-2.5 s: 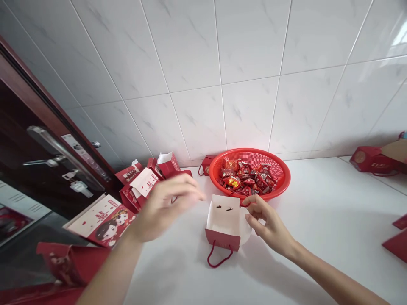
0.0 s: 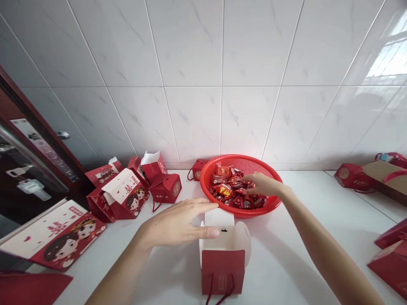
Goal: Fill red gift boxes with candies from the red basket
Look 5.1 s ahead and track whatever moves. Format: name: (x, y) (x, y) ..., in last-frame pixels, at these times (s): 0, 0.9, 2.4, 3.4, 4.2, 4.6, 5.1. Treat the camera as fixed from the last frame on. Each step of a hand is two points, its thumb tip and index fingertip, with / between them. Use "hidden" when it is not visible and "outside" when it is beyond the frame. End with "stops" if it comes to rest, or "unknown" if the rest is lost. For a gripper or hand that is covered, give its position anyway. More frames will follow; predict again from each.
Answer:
orange-red candy packet: hidden hidden hidden hidden (247, 180) (246, 177) (236, 180)
left hand: (222, 235)/(220, 206) (238, 179)/(237, 176) (236, 178)/(228, 178) (237, 182)/(229, 178) (236, 181)/(229, 178) (233, 177)/(230, 172) (232, 182)/(236, 179)
right hand: (244, 191)/(240, 185) (238, 173)/(234, 170) (259, 190)/(254, 190) (259, 203)/(256, 203) (246, 182)/(249, 181) (246, 176)/(242, 175) (236, 180)/(235, 178)

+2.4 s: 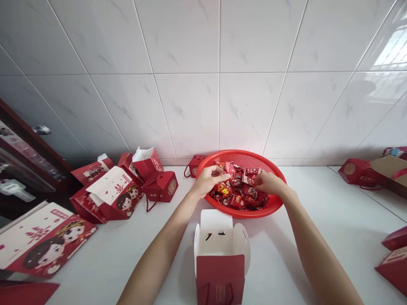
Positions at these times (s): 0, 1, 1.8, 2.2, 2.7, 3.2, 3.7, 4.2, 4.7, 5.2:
orange-red candy packet: hidden hidden (247, 178) (245, 175) (234, 178) (232, 178) (231, 175) (231, 174) stops
left hand: (235, 176)/(226, 176) (236, 180)/(227, 176) (235, 179)/(227, 176) (231, 175)/(228, 170) (231, 180)/(235, 177) (234, 178)/(228, 180) (230, 171)/(226, 176) (234, 178)/(230, 179) (234, 176)/(232, 180) (232, 172)/(227, 183)
right hand: (259, 188)/(254, 187) (259, 201)/(256, 202) (246, 180)/(249, 179) (245, 175)/(241, 173) (234, 179)/(234, 176) (231, 178)/(235, 179) (233, 177)/(237, 175) (232, 177)/(237, 175) (234, 173)/(239, 173) (239, 175)/(235, 174)

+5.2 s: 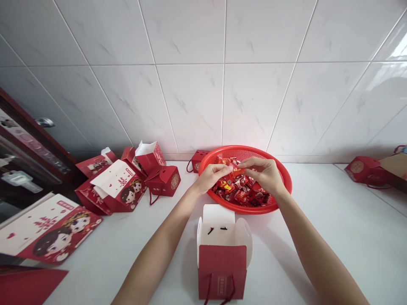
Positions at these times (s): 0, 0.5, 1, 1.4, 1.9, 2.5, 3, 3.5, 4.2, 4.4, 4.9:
orange-red candy packet: (234, 167) (236, 166) (235, 168) (238, 167) (235, 166) (232, 163) (227, 161) (230, 162) (232, 163) (231, 164) (226, 158)
dark red candy packet with white label: hidden hidden hidden hidden hidden hidden (253, 176) (248, 171) (240, 171) (240, 171) (239, 163)
left hand: (236, 167)/(230, 178) (238, 171)/(235, 174) (238, 171)/(229, 178) (232, 172)/(236, 163) (233, 171)/(235, 169) (235, 168)/(234, 171) (231, 162)/(229, 168) (235, 166)/(232, 172) (235, 168)/(233, 174) (237, 169)/(237, 170) (231, 163)/(230, 168)
right hand: (243, 171)/(239, 169) (246, 167)/(239, 162) (239, 171)/(243, 172) (241, 167)/(243, 168) (240, 166)/(244, 169) (257, 190)/(252, 184) (247, 174)/(253, 179) (246, 171)/(243, 168) (238, 170)/(240, 169) (240, 168)/(241, 166) (260, 158)/(259, 158)

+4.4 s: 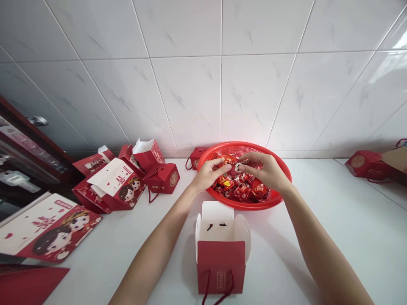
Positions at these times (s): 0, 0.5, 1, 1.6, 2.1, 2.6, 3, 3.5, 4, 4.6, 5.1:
orange-red candy packet: (230, 160) (224, 155) (218, 152) (212, 150) (215, 152) (218, 152) (215, 153) (208, 181) (215, 202) (204, 202) (200, 200)
dark red candy packet with white label: (238, 168) (238, 159) (233, 153) (224, 150) (228, 156) (233, 159) (231, 165) (218, 204) (223, 227) (209, 231) (204, 225)
red candy packet with white edges: hidden hidden (255, 167) (255, 156) (248, 158) (253, 158) (257, 161) (225, 267) (230, 280) (234, 286) (220, 285)
left hand: (235, 165)/(236, 166) (229, 159)/(228, 164) (225, 155)/(225, 158) (217, 151)/(217, 153) (219, 152)/(221, 153) (223, 153)/(226, 158) (221, 156)/(224, 165) (214, 187)/(203, 198) (218, 208)/(199, 222) (206, 208)/(186, 224) (201, 206)/(186, 221)
right hand: (238, 165)/(239, 162) (259, 154)/(259, 154) (245, 166)/(246, 164) (252, 152)/(253, 153) (243, 166)/(243, 157) (247, 157)/(247, 158) (254, 159)/(254, 164) (243, 260)/(240, 276) (257, 280)/(251, 298) (250, 273)/(245, 285) (234, 279)/(227, 284)

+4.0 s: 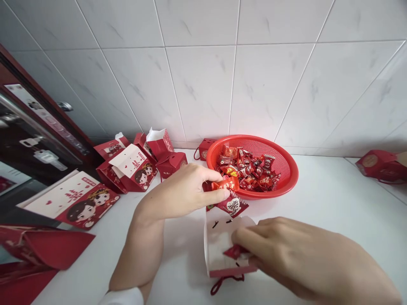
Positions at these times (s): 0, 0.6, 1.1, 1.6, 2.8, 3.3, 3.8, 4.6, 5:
shiny red candy packet: hidden (201, 205) (197, 202) hidden (207, 203) (236, 203) (216, 255) (217, 247) (217, 247)
orange-red candy packet: (225, 185) (215, 184) (211, 182) (213, 182) (221, 183) (235, 186) (221, 193) (237, 202) (232, 259)
dark red candy packet with white label: (233, 205) (221, 207) (215, 203) (219, 205) (231, 248) stops
red candy packet with white edges: (236, 252) (239, 257) (225, 258) (220, 245) (220, 245) (220, 245) hidden hidden hidden
left hand: (227, 190)/(209, 201) (217, 190)/(198, 202) (212, 188)/(198, 200) (218, 188)/(202, 199) (228, 193)/(209, 203) (241, 198)/(240, 202) (227, 202)/(213, 207) (231, 217)/(220, 210) (219, 208)/(210, 215)
right hand: (259, 254)/(253, 267) (253, 249)/(249, 258) (237, 255)/(231, 258) (238, 226)/(238, 232) (243, 219)/(252, 234) (241, 195)/(236, 190) (230, 240)/(229, 253) (242, 201)/(248, 208) (244, 236)/(241, 249)

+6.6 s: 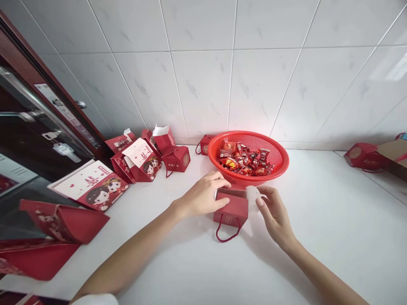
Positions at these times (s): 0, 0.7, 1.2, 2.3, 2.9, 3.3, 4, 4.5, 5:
left hand: (227, 199)/(231, 192) (232, 199)/(239, 176) (231, 192)/(232, 176) (243, 203)/(236, 191) (236, 195)/(233, 191) (237, 197)/(234, 191) (239, 202)/(236, 193) (234, 188)/(230, 184) (230, 190)/(228, 181)
right hand: (257, 196)/(255, 192) (242, 214)/(237, 193) (242, 214)/(235, 196) (241, 217)/(238, 208) (240, 218)/(235, 208) (248, 213)/(240, 207) (247, 207)/(242, 204) (244, 215)/(237, 203) (243, 217)/(237, 205)

